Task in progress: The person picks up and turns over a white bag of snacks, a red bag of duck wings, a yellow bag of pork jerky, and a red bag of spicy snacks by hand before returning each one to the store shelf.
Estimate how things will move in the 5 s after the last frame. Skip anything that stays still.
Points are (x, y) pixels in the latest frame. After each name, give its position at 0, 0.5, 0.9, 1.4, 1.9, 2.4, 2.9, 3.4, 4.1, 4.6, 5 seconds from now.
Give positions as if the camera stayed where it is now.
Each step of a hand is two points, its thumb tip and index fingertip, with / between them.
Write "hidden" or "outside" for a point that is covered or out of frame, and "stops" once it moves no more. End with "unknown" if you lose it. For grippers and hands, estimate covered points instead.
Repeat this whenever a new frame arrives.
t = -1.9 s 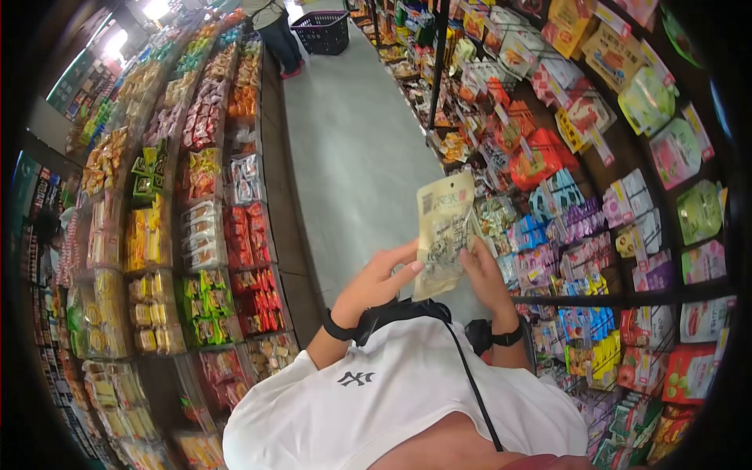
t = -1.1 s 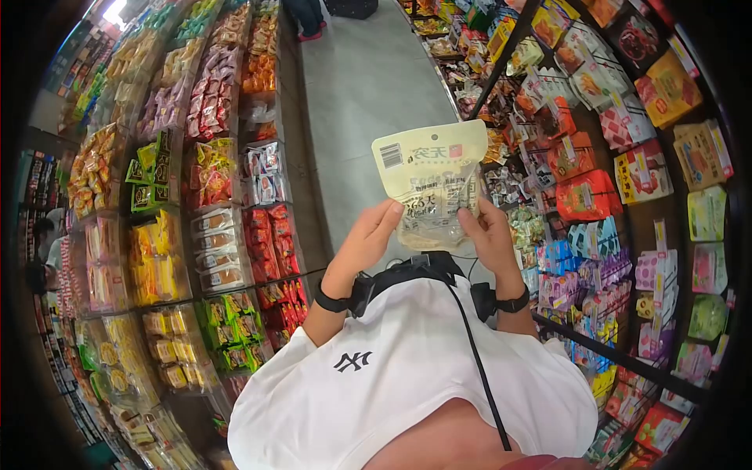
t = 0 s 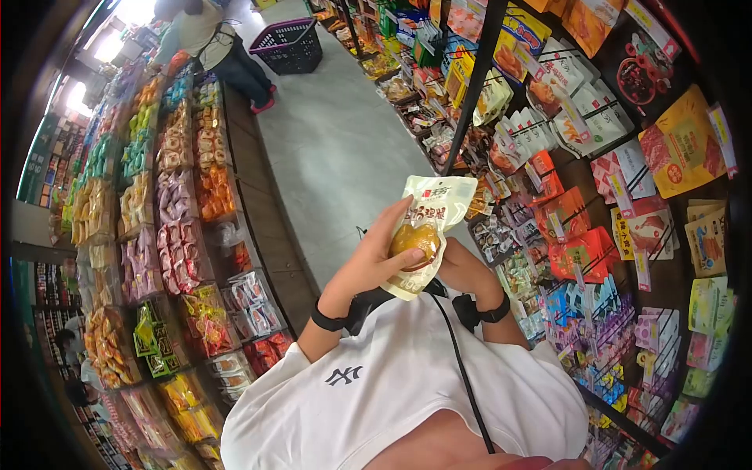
cream chicken snack pouch: (425, 233) (337, 157) (278, 135) (329, 97) (415, 65) (441, 89) (464, 96) (468, 96) (486, 98) stops
left hand: (422, 255)/(416, 203) (335, 183)/(325, 132) (279, 154)/(269, 124) (321, 113)/(323, 94) (401, 80)/(408, 70) (431, 95)/(437, 89) (456, 99)/(470, 97) (459, 99)/(469, 97) (471, 103)/(476, 100) (451, 103)/(444, 105) (455, 182)/(459, 185)
right hand: (423, 252)/(410, 250) (372, 172)/(372, 161) (311, 150)/(316, 141) (350, 119)/(354, 116) (428, 100)/(432, 102) (445, 106)/(450, 110) (436, 108)/(441, 114) (432, 111)/(437, 117) (429, 118)/(435, 124) (438, 144)/(442, 151) (438, 247)/(441, 255)

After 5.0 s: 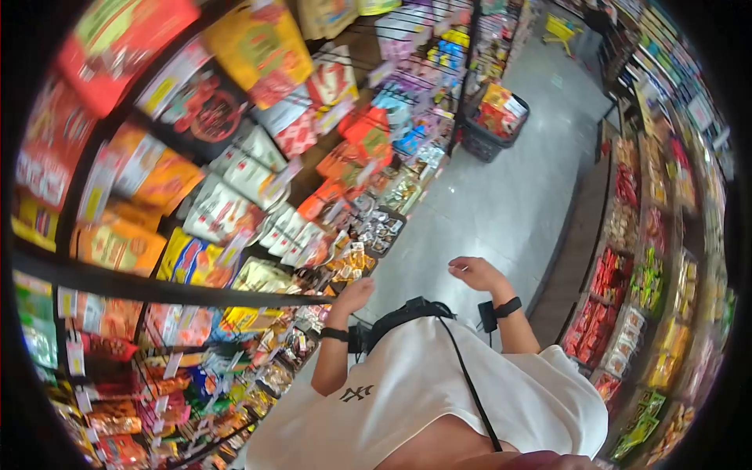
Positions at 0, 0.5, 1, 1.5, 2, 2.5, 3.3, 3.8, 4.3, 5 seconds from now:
white and red pork snack bag: (508, 114) (508, 114) (508, 114) (508, 114) (508, 114) (508, 114) (506, 114) (514, 71) (563, 68) (530, 102)
left hand: (373, 286)/(371, 281) (468, 220)/(467, 220) (536, 145)/(533, 147) (567, 132)/(561, 134) (555, 95)/(549, 100) (546, 85)/(542, 90) (551, 74)/(556, 82) (552, 76)/(550, 82) (570, 71)/(560, 63) (554, 92)/(545, 102)
right hand: (450, 270)/(451, 265) (520, 257)/(516, 255) (582, 195)/(581, 196) (612, 155)/(610, 158) (577, 87)/(574, 89) (534, 91)/(531, 92) (514, 109)/(514, 111) (516, 67)/(515, 70) (581, 55)/(577, 55) (545, 84)/(537, 88)

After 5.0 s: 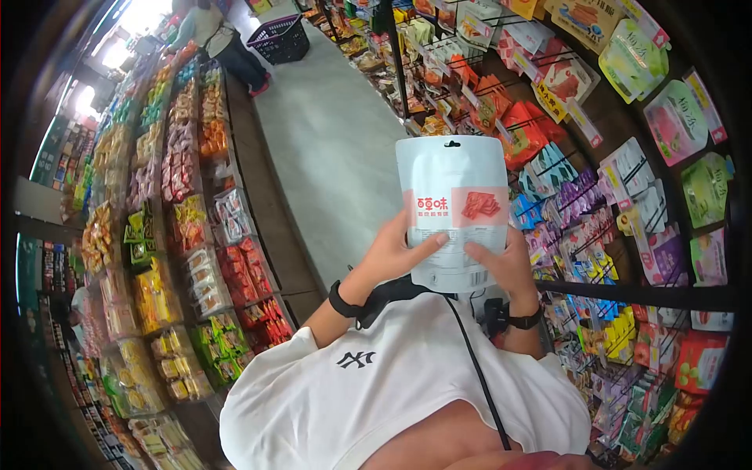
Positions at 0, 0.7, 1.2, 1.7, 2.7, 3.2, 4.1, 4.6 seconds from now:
white and red pork snack bag: (454, 213) (467, 173) (456, 286) (424, 435) (550, 454) (565, 457) (528, 440) (457, 430)
left hand: (444, 237)/(435, 211) (439, 173)/(450, 162) (422, 281)/(444, 272) (398, 428)/(419, 426) (519, 463)/(546, 448) outside/(558, 460) outside/(501, 452) (401, 464)/(426, 453)
right hand: (467, 244)/(468, 231) (454, 198)/(464, 194) (421, 308)/(439, 306) (391, 439)/(403, 438) outside/(532, 463) outside/(553, 468) (520, 461)/(538, 449) (410, 456)/(435, 423)

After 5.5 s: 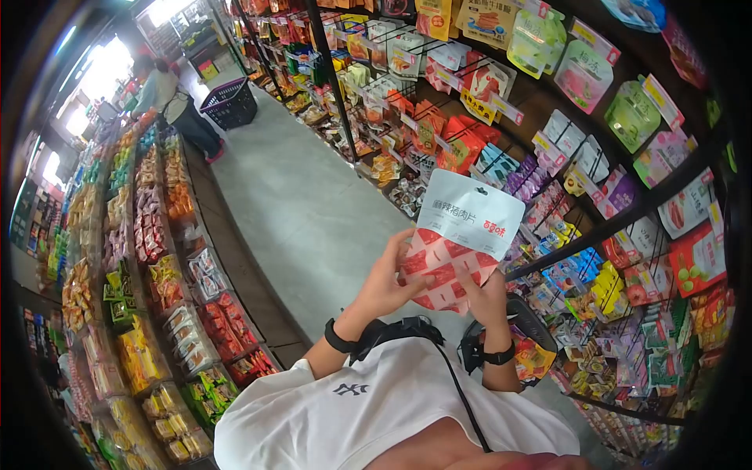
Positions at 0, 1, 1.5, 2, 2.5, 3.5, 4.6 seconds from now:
white and red pork snack bag: (461, 241) (330, 109) (392, 77) (394, 59) (403, 64) (427, 53) hidden
left hand: (431, 280)/(417, 232) (331, 155)/(328, 137) (382, 114)/(382, 103) (385, 88)/(387, 78) (393, 86)/(398, 77) (397, 129)/(402, 126) (470, 371)/(477, 368)
right hand: (460, 269)/(462, 260) (354, 147)/(363, 155) (401, 108)/(406, 110) (402, 93)/(405, 97) (413, 92)/(417, 101) (430, 169)/(437, 178) (449, 386)/(452, 388)

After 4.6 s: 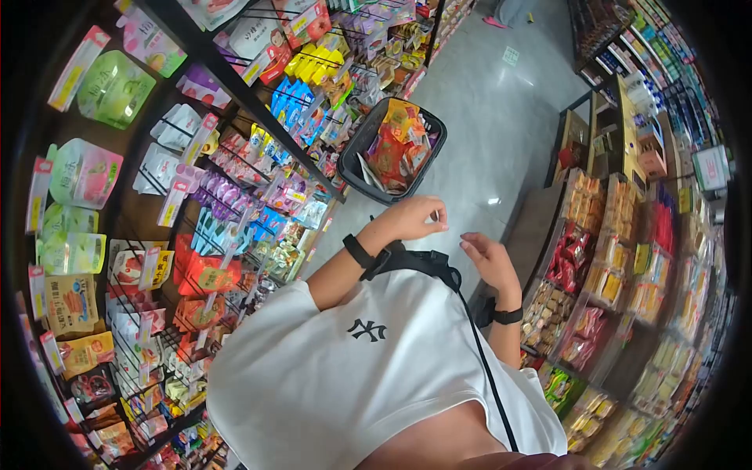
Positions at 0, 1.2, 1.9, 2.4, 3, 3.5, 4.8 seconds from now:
orange sausage snack bag: (385, 156) (387, 156) (406, 128) (491, 132) (512, 146) (503, 262) (328, 369)
left hand: (445, 231)/(439, 222) (468, 196)/(450, 206) (431, 208)/(425, 219) (488, 174)/(464, 142) (535, 167)/(511, 157) (537, 281)/(514, 282) (368, 393)/(352, 381)
right hand: (465, 246)/(466, 238) (393, 177)/(399, 178) (412, 145)/(412, 146) (510, 157)/(505, 159) (523, 149)/(512, 150) (529, 248)/(515, 243) (339, 346)/(336, 351)

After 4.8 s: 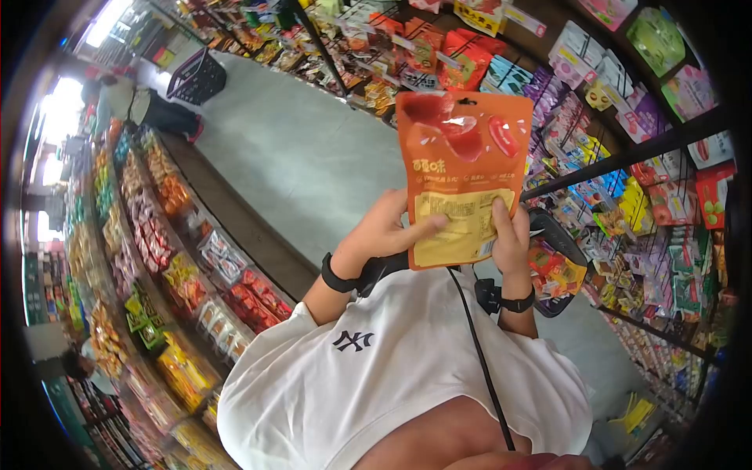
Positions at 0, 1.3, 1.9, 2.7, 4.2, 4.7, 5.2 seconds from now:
orange sausage snack bag: (462, 179) (408, 88) (430, 274) (415, 259) (393, 171) (431, 272) (428, 284)
left hand: (441, 218)/(444, 201) (373, 143)/(396, 71) (384, 266)/(386, 243) (362, 252)/(362, 221) (63, 176)/(50, 152) (366, 270)/(389, 227) (379, 305)/(391, 285)
right hand: (498, 198)/(479, 192) (349, 116)/(365, 106) (393, 293)/(404, 278) (367, 275)/(393, 262) (361, 205)/(382, 197) (403, 299)/(422, 289) (401, 318)/(419, 305)

